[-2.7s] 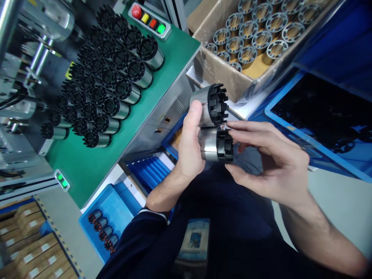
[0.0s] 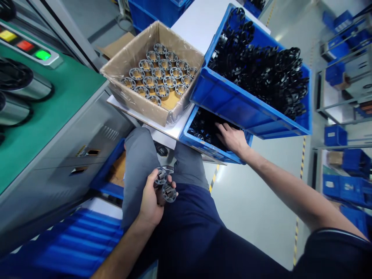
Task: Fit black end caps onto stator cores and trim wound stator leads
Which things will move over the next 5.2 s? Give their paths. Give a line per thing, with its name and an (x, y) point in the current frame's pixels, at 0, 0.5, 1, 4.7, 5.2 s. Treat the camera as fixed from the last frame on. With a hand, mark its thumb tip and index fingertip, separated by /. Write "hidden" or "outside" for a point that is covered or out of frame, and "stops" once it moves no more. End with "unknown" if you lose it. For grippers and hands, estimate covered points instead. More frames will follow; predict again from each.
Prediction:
steel stator core: (163, 176) (162, 176) (162, 175) hidden (117, 167)
steel stator core: (169, 193) (168, 196) (167, 197) hidden (128, 199)
black plastic end cap: hidden hidden (228, 131) (159, 190) (129, 161)
black plastic end cap: hidden hidden (229, 141) (166, 189) (149, 192)
right hand: (214, 138)/(217, 128) (217, 137)/(217, 124) (221, 140)/(222, 123) (150, 219)/(146, 173) (152, 218)/(142, 181)

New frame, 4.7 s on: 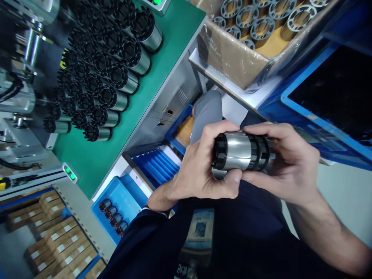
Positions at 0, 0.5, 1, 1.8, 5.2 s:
steel stator core: hidden (205, 116) (206, 111) hidden (84, 135)
steel stator core: hidden (209, 150) (209, 146) (217, 149) (80, 144)
black plastic end cap: (256, 152) (218, 113) (217, 105) hidden hidden
black plastic end cap: (267, 154) (234, 150) (226, 149) (237, 149) hidden
right hand: (233, 176)/(245, 128) (227, 176)/(236, 135) (221, 169)/(225, 131) (230, 173)/(236, 130) unknown

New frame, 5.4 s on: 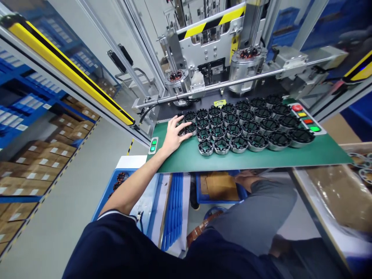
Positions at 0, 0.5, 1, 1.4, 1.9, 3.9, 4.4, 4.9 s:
steel stator core: (190, 129) (207, 121) hidden hidden hidden (236, 146) stops
steel stator core: (183, 132) (200, 125) hidden hidden hidden (227, 151) stops
steel stator core: hidden hidden hidden (364, 193) (360, 189) hidden hidden outside
left hand: (191, 133)/(189, 123) (194, 129)/(191, 119) outside outside outside unknown

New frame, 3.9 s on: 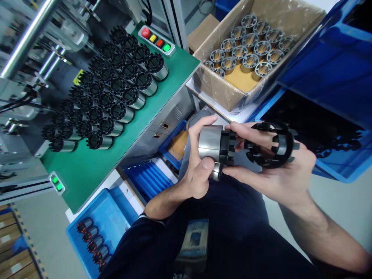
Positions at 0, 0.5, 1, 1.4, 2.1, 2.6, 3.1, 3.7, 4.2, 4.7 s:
steel stator core: hidden hidden (199, 137) (180, 123) (172, 125) (177, 125) (187, 129) (213, 150) (216, 156) (221, 154)
steel stator core: hidden hidden (206, 163) (194, 152) (195, 152) (197, 152) (213, 153) (216, 179) (218, 172) (224, 173)
black plastic end cap: (228, 147) (225, 145) (212, 137) (195, 121) (186, 123) (191, 124) (197, 124) hidden hidden hidden
black plastic end cap: (272, 145) (264, 143) (248, 133) (210, 152) (207, 151) (209, 153) (218, 142) hidden hidden hidden
right hand: (218, 169)/(235, 121) (214, 167)/(232, 120) (228, 158)/(221, 130) (202, 176)/(215, 144) (205, 174)/(211, 144) (206, 172)/(215, 145) (202, 167)/(214, 131) (210, 177)/(210, 156) (278, 131)/(275, 123) (290, 123)/(290, 111)

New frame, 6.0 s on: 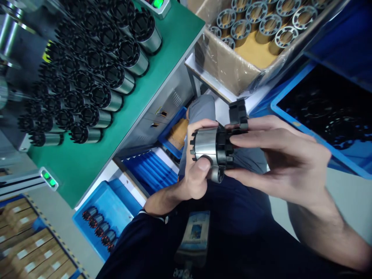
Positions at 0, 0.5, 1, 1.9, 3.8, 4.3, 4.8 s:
steel stator core: (206, 146) (207, 147) (209, 149) (196, 118) (147, 137) (146, 145) (155, 141)
steel stator core: (215, 174) hidden hidden (203, 153) (187, 151) (187, 155) (188, 157)
black plastic end cap: (194, 145) (194, 146) (195, 148) (184, 123) hidden hidden hidden
black plastic end cap: (224, 147) (224, 147) (227, 151) (209, 114) (147, 136) (148, 144) (156, 141)
black plastic end cap: (238, 115) (237, 122) (259, 130) (222, 153) (204, 156) stops
right hand: (225, 170)/(232, 137) (222, 178)/(239, 152) (223, 171)/(238, 160) (223, 172)/(230, 146) (193, 182)/(214, 134) (197, 181)/(214, 138) (196, 181)/(214, 137)

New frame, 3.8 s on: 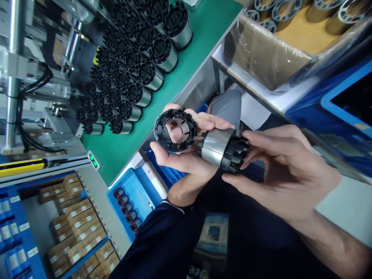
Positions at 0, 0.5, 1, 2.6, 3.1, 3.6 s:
steel stator core: (176, 130) (176, 138) (182, 135) (116, 146) (103, 132) hidden
steel stator core: (216, 147) (216, 152) (216, 154) (106, 157) (93, 140) hidden
black plastic end cap: (176, 129) (178, 137) (183, 135) (113, 145) (101, 129) hidden
left hand: (160, 131)/(176, 90) (162, 137)/(186, 111) (156, 138)/(191, 120) (124, 147)/(113, 140) (105, 129)/(96, 122) (290, 18)/(286, 1)

